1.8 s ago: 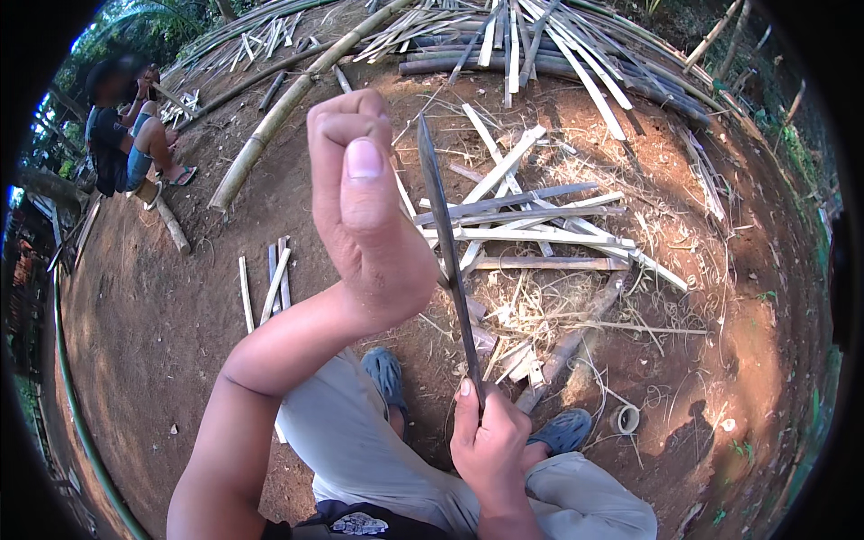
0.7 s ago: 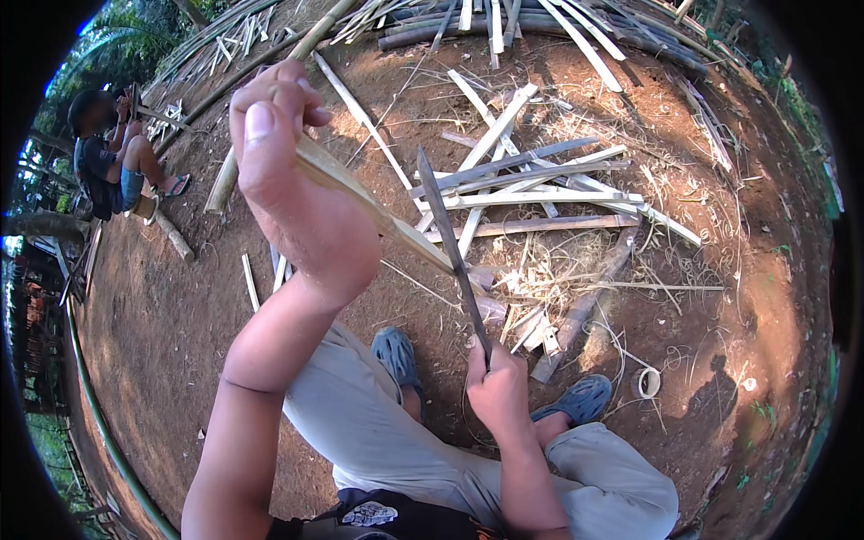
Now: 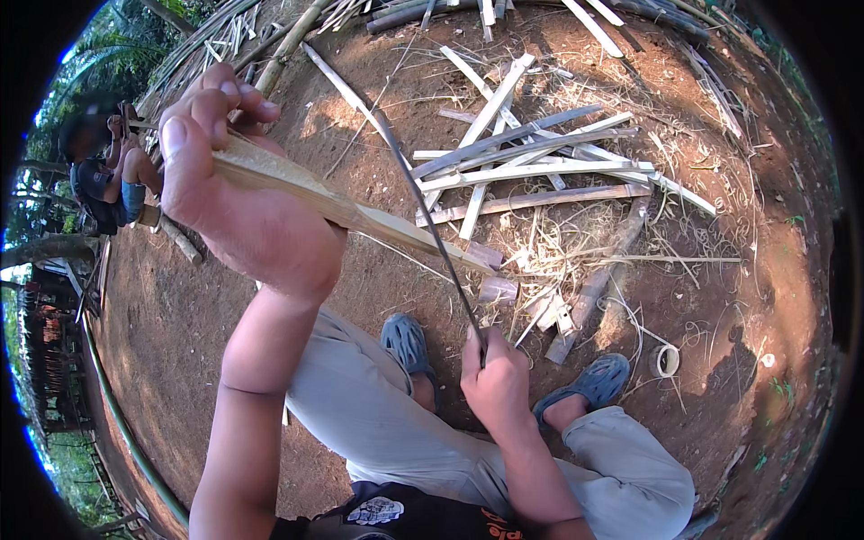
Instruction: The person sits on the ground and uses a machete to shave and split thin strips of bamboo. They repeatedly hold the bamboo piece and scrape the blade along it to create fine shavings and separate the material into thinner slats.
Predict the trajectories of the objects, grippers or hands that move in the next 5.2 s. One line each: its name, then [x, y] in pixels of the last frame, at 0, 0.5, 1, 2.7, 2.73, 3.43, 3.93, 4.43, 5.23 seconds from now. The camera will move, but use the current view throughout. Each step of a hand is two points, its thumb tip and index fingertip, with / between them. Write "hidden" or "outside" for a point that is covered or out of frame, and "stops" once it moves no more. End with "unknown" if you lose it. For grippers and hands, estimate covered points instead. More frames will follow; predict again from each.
machete with wooden handle: [436, 236] [475, 261] [467, 256] [419, 280] [446, 284] [468, 270] [444, 263] [477, 285] [473, 265]
flat bamboo slat with dark skin: [344, 213] [349, 204] [364, 229] [360, 222] [359, 219] [367, 225] [364, 225] [360, 223] [378, 206]
left hand: [173, 143]/[225, 122] [170, 129]/[221, 106] [89, 195]/[164, 186] [125, 166]/[175, 156] [124, 170]/[174, 158] [112, 192]/[163, 192] [94, 188]/[184, 177] [86, 186]/[183, 164] [134, 133]/[227, 108]

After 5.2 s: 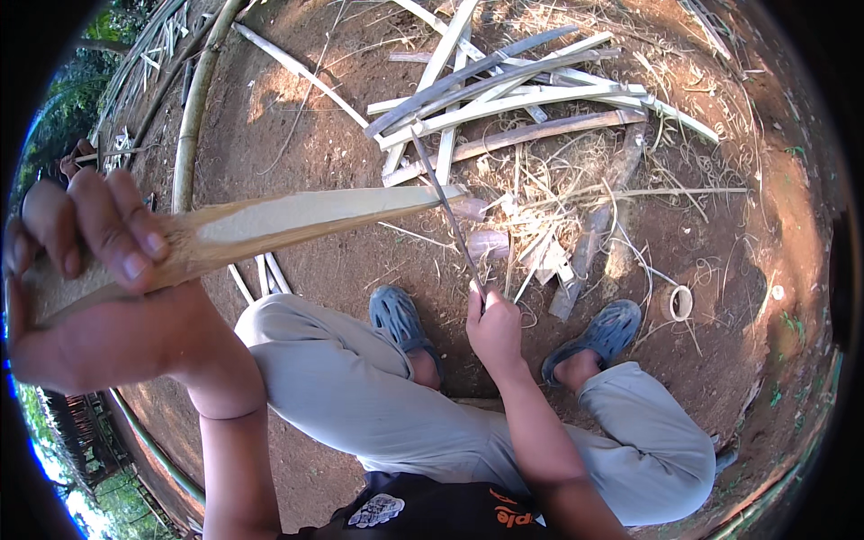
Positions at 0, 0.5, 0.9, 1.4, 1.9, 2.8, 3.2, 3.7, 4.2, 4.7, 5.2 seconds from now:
machete with wooden handle: [452, 223] [496, 242] [496, 247] [494, 245] [498, 254] [525, 228] [448, 250] [465, 229] [502, 264] [525, 241] [538, 242]
flat bamboo slat with dark skin: [277, 223] [267, 295] [271, 296] [285, 294] [289, 284] [245, 276] [269, 244] [389, 137] [498, 205] [467, 188] [500, 267]
right hand: [475, 295]/[480, 302] [500, 298]/[505, 312] [500, 298]/[504, 313] [500, 297]/[503, 310] [501, 305]/[505, 318] [502, 291]/[512, 280] [445, 329]/[457, 304] [444, 301]/[460, 300] [482, 288]/[483, 295] [505, 253]/[495, 262] [519, 258]/[505, 254]

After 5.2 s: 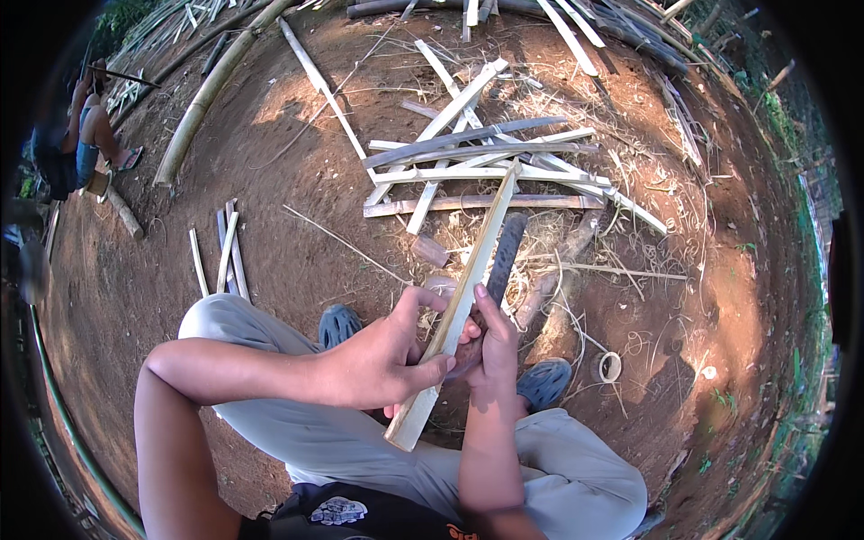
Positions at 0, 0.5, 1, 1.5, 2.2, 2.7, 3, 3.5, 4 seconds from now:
machete with wooden handle: [497, 281] [511, 298] [469, 319] [474, 285] [454, 244] [442, 252] [441, 251] [440, 237] [439, 237]
flat bamboo slat with dark skin: [466, 290] [438, 322] [397, 364] [296, 198] [215, 210] [228, 219] [229, 216] [225, 221] [223, 226]
small purplish bamboo block: [439, 288] [439, 288] [439, 288] [439, 288] [439, 288] [438, 287] [439, 288] [445, 270] [441, 278]
left hand: [448, 366]/[438, 317] [337, 459]/[415, 308] outside unknown
right hand: [480, 290]/[466, 288] [478, 300]/[482, 289] [412, 332]/[412, 317] [432, 335]/[449, 331] [443, 298]/[463, 277] [441, 301]/[469, 266] [443, 297]/[468, 265] [441, 283]/[461, 262] [442, 287]/[454, 272]

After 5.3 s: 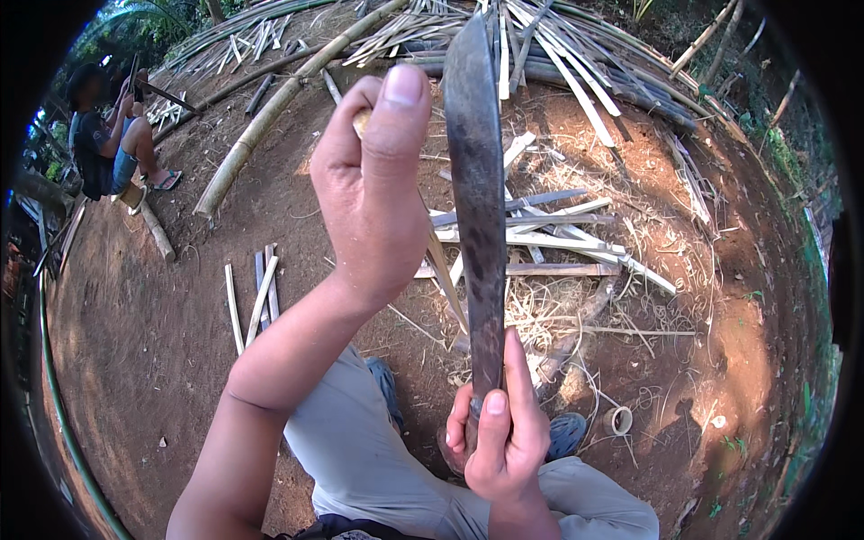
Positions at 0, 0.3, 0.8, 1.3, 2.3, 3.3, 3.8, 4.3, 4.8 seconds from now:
machete with wooden handle: [483, 243] [460, 245] [551, 239] [485, 272] [547, 249] [505, 249] [464, 273] [466, 272] [442, 279]
flat bamboo slat with dark skin: [443, 270] [434, 269] [447, 292] [428, 250] [443, 292] [456, 280] [454, 265] [451, 251] [448, 238]
left hand: [396, 72]/[421, 114] [399, 83]/[425, 124] [417, 114]/[438, 156] [311, 77]/[382, 171] [405, 91]/[441, 142] [422, 101]/[421, 160] [375, 92]/[401, 171] [420, 104]/[420, 175] [294, 70]/[360, 152]
right hand: [498, 395]/[509, 326] [476, 402]/[494, 336] [502, 424]/[536, 358] [483, 395]/[499, 342] [494, 414]/[525, 359] [486, 404]/[505, 351] [477, 386]/[486, 338] [463, 385]/[476, 339] [446, 395]/[465, 345]

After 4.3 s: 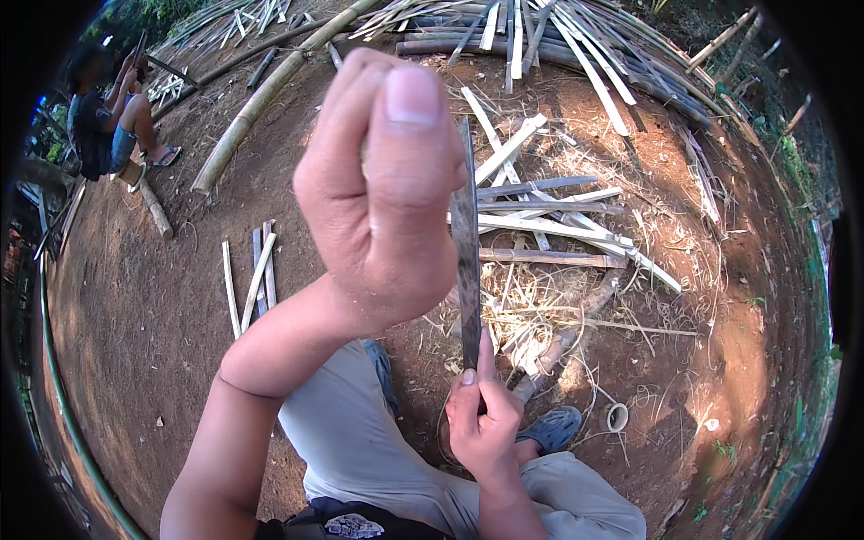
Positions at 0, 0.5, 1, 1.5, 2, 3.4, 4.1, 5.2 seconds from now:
machete with wooden handle: [468, 263] [442, 271] [451, 258] [466, 275] [489, 252] [443, 286] [447, 298] [442, 323]
flat bamboo slat with dark skin: [450, 259] [448, 242] [457, 246] [460, 247] [467, 249] [424, 232] [414, 228] [392, 227]
left hand: [412, 76]/[416, 165] [246, 41]/[339, 137] [282, 54]/[372, 154] [313, 51]/[384, 154] [374, 67]/[399, 155] [271, 54]/[326, 97] [295, 63]/[314, 112] [267, 60]/[288, 104]
right hand: [459, 383]/[475, 336] [441, 394]/[463, 344] [451, 389]/[466, 343] [471, 367]/[483, 321] [464, 407]/[495, 360] [441, 372]/[457, 337] [444, 377]/[458, 340] [449, 387]/[458, 356]

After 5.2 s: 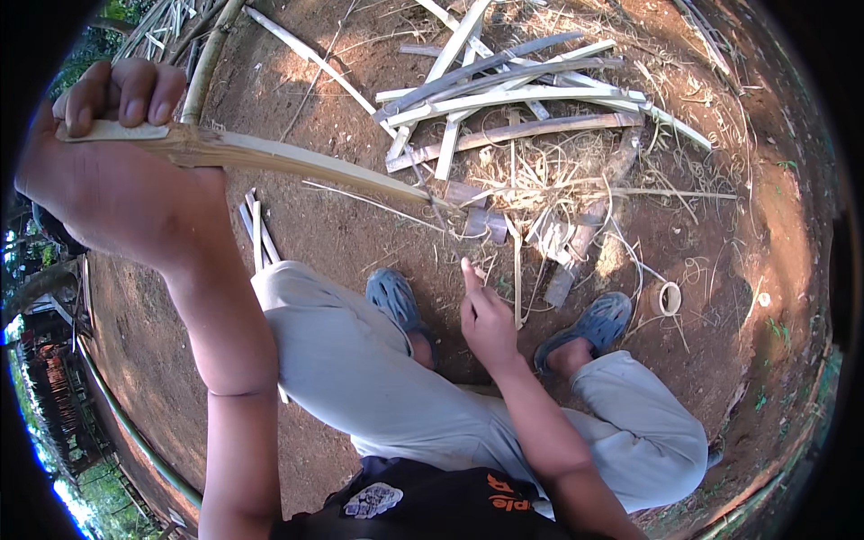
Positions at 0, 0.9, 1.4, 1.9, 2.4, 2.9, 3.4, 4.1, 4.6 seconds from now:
machete with wooden handle: [447, 229] [479, 250] [577, 207] [609, 216] [530, 251] [539, 239] [496, 216] [377, 239] [374, 247]
flat bamboo slat with dark skin: [277, 158] [229, 215] [336, 230] [417, 173] [405, 176] [402, 138] [409, 188] [373, 193] [375, 191]
right hand: [474, 298]/[474, 263] [490, 305]/[493, 278] [570, 220]/[544, 222] [609, 202]/[582, 203] [524, 234]/[501, 239] [472, 263]/[494, 247] [460, 269]/[465, 258] [465, 290]/[465, 263] [477, 295]/[465, 264]

